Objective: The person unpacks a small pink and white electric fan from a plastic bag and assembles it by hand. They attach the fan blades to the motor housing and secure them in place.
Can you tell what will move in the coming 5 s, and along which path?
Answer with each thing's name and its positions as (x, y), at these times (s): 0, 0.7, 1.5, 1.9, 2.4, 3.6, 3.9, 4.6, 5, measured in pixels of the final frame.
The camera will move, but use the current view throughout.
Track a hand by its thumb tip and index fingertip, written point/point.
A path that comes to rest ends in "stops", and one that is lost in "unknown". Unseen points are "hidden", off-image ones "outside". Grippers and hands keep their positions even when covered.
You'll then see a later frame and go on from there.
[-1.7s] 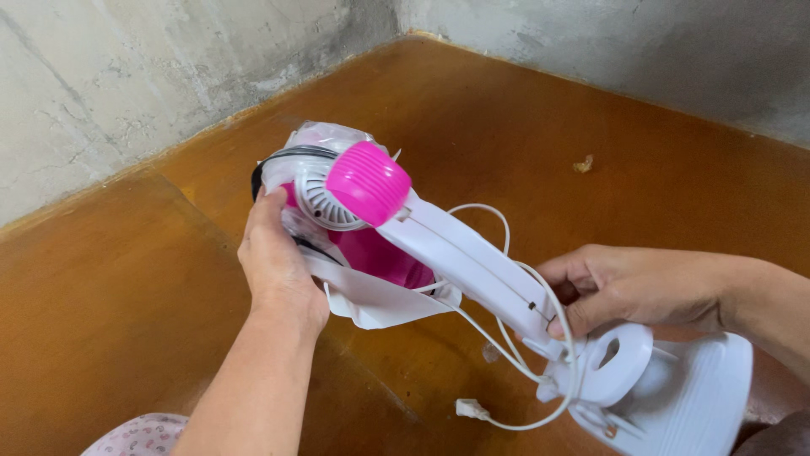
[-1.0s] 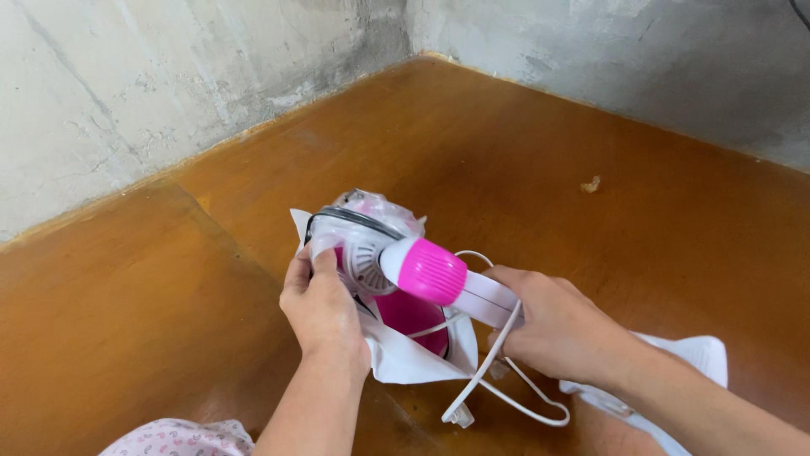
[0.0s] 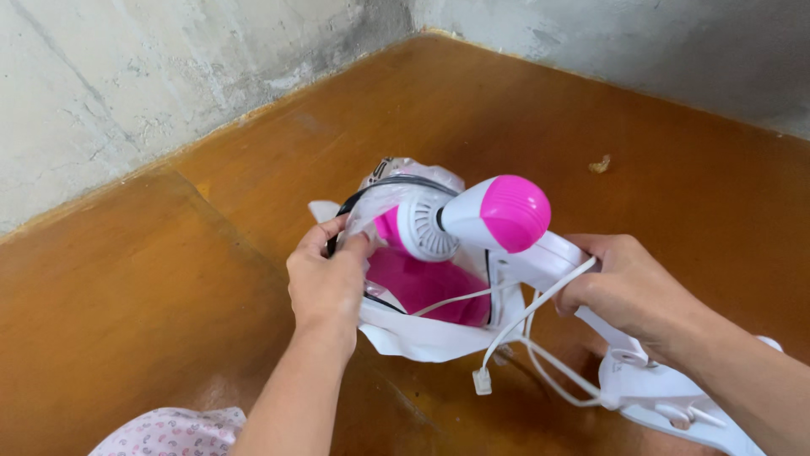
pink and white clip fan body: (525, 247) (539, 248) (640, 140) (516, 251) (525, 274) (506, 314) (503, 320) (501, 322) (493, 321)
white plastic bag with black trim: (418, 279) (402, 327) (340, 305) (341, 295) (340, 293) (331, 295) (287, 308) stops
translucent pink fan blade: hidden hidden hidden hidden hidden (399, 306) (396, 314) (360, 322) (421, 242)
left hand: (362, 233)/(359, 220) (366, 284)/(353, 274) (334, 334)/(289, 314) (352, 318)/(310, 286) (366, 316)/(309, 283) (399, 347)/(375, 294) (401, 370)/(386, 310) (336, 329)/(338, 309) (407, 267)/(399, 256)
right hand: (559, 300)/(546, 267) (595, 309)/(575, 269) (647, 195)/(644, 183) (525, 288)/(542, 268) (562, 326)/(562, 284) (548, 373)/(542, 319) (547, 382)/(539, 337) (567, 382)/(540, 333) (545, 349)/(537, 320)

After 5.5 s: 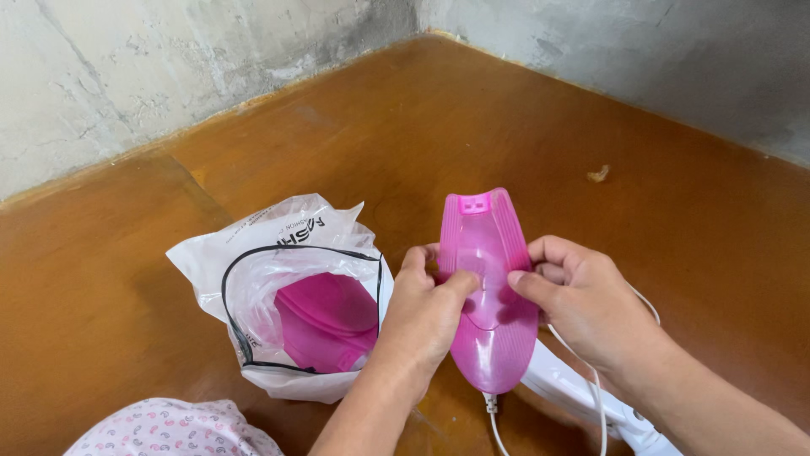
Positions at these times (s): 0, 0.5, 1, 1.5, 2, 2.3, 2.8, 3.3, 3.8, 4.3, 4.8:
pink and white clip fan body: (544, 374) (498, 315) (459, 274) (466, 309) (438, 273) (456, 284) (499, 293) (518, 339) (524, 353) (524, 367) (480, 306)
translucent pink fan blade: (487, 291) (448, 338) (505, 317) (549, 352) (565, 309) (587, 311) (658, 77) (571, 47) (586, 13) (561, 65) (621, 81)
left hand: (476, 272)/(460, 257) (462, 296)/(422, 296) (459, 271)/(459, 282) (478, 315)/(452, 314) (423, 240)/(429, 246) (458, 236)/(473, 245) (483, 213)/(425, 222) (373, 209)/(474, 230) (409, 224)/(437, 269) (408, 227)/(480, 265) (356, 238)/(377, 247)
right hand: (507, 269)/(497, 273) (491, 343)/(506, 306) (518, 280)/(509, 284) (552, 305)/(537, 300) (568, 269)/(545, 248) (572, 249)/(559, 220) (648, 156)/(587, 162) (589, 117)/(563, 140) (597, 82)/(565, 74) (537, 134)/(529, 123) (579, 130)/(581, 114)

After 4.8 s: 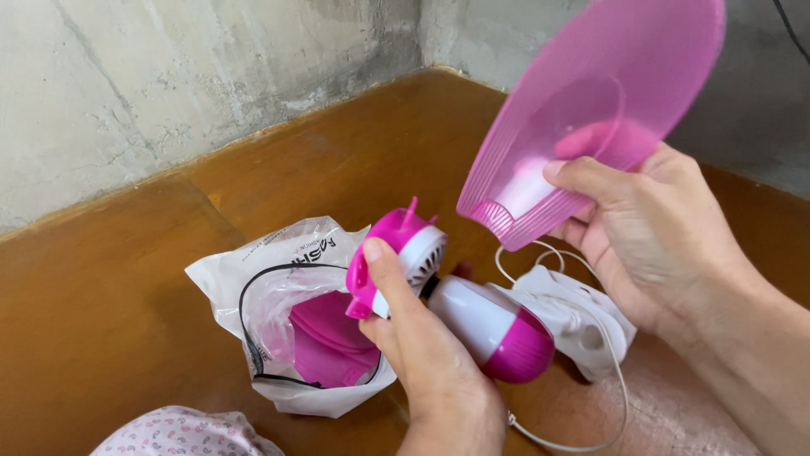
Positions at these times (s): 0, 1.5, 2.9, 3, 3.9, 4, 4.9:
pink and white clip fan body: (475, 310) (506, 361) (467, 284) (471, 286) (480, 300) (487, 294) (487, 294)
translucent pink fan blade: (589, 120) (545, 204) (575, 157) (585, 149) (669, 168) (639, 162) (594, 156)
left hand: (367, 249)/(384, 261) (417, 302)/(465, 310) (463, 277)/(475, 282) (465, 280)/(478, 283) (461, 300)/(486, 296) (468, 302)/(487, 299) (473, 296)/(494, 302)
right hand: (555, 160)/(556, 147) (595, 157)/(494, 182) (591, 142)/(552, 130) (601, 136)/(559, 121) (769, 126)/(632, 158) (685, 120)/(618, 147) (596, 183)/(612, 155)

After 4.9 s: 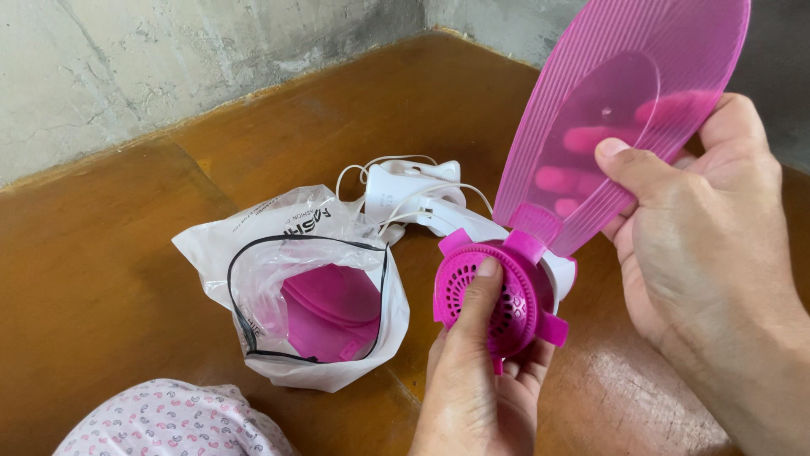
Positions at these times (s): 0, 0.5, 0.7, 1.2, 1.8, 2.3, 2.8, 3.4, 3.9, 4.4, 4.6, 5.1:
pink and white clip fan body: (491, 263) (490, 264) (486, 266) (493, 253) (491, 251) (472, 302) (478, 302) (473, 283) (486, 275) (493, 283) (496, 276) (499, 269)
translucent pink fan blade: (620, 108) (618, 111) (603, 115) (619, 108) (618, 110) (533, 149) (563, 159) (581, 178) (578, 144) (552, 149) (561, 137) (607, 140)
left hand: (477, 265)/(497, 272) (480, 264)/(499, 272) (480, 269)/(491, 274) (490, 243)/(508, 256) (491, 235)/(513, 253) (448, 283)/(458, 297) (460, 281)/(479, 317) (484, 282)/(493, 302) (513, 260)/(420, 333) (578, 310)/(462, 284) (570, 285)/(488, 277) (578, 279)/(484, 282)
right hand: (620, 139)/(641, 107) (604, 143)/(638, 109) (599, 140)/(622, 103) (628, 128)/(642, 102) (613, 135)/(636, 107) (520, 174)/(502, 171) (570, 92)/(610, 2) (618, 144)/(657, 32) (558, 178)/(538, 178) (540, 180)/(526, 189) (547, 179)/(530, 177) (583, 168)/(574, 178)

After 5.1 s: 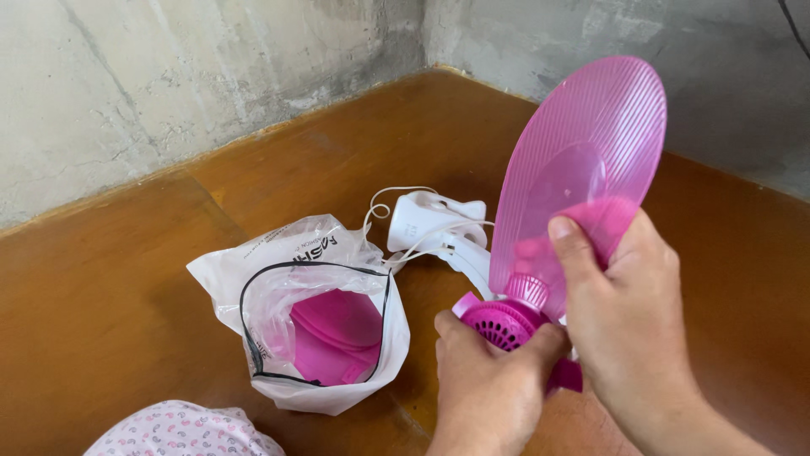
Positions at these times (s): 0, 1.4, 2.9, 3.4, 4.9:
pink and white clip fan body: (487, 304) (500, 310) (553, 315) (528, 345) (510, 356)
translucent pink fan blade: (576, 187) (585, 193) (694, 176) (646, 214) (610, 225)
translucent pink fan blade: hidden hidden hidden (333, 333) (347, 346)
left hand: (560, 314)/(475, 316) (565, 337)/(483, 328) (617, 341)/(537, 304) (453, 331)/(442, 325) (367, 389)/(374, 327)
right hand: (556, 213)/(549, 221) (594, 171)/(553, 199) (548, 299)/(540, 304) (536, 303)/(513, 299) (506, 308)/(484, 316)

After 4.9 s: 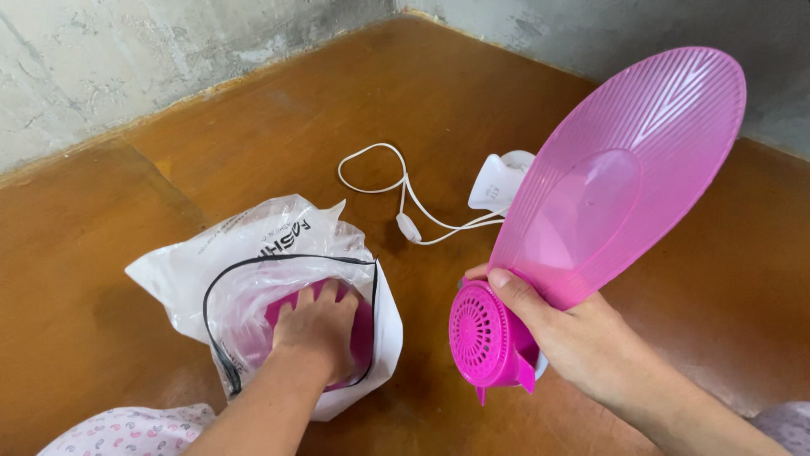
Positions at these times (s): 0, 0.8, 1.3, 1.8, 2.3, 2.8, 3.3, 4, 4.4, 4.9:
pink and white clip fan body: (500, 323) (503, 293) (504, 295) (513, 282) (506, 261) (488, 270) (438, 284) (465, 306) (456, 319) (463, 332)
white plastic bag with black trim: (272, 298) (309, 289) (295, 282) (247, 287) stops
translucent pink fan blade: (614, 177) (653, 151) (647, 155) (690, 154) (710, 256) (683, 295) (614, 285) (598, 221) (568, 289) (638, 272)
translucent pink fan blade: (323, 317) (338, 266) (281, 253) (420, 159) (390, 213) (374, 208) (338, 236) stops
left hand: (347, 360)/(352, 295) (338, 235)/(350, 219) (292, 219)/(330, 178) (377, 133)/(391, 129) (399, 210)/(423, 208) (397, 216)/(401, 227) (362, 230)/(356, 249) (419, 235)/(441, 278) (428, 252)/(430, 296) (435, 265)/(443, 307)
right hand: (496, 272)/(472, 280) (513, 234)/(486, 249) (512, 240)/(485, 254) (532, 225)/(495, 234) (565, 229)/(531, 221) (499, 285)/(486, 283) (642, 287)/(596, 258) (617, 224)/(674, 134) (525, 335)/(532, 213) (520, 366)/(544, 275)

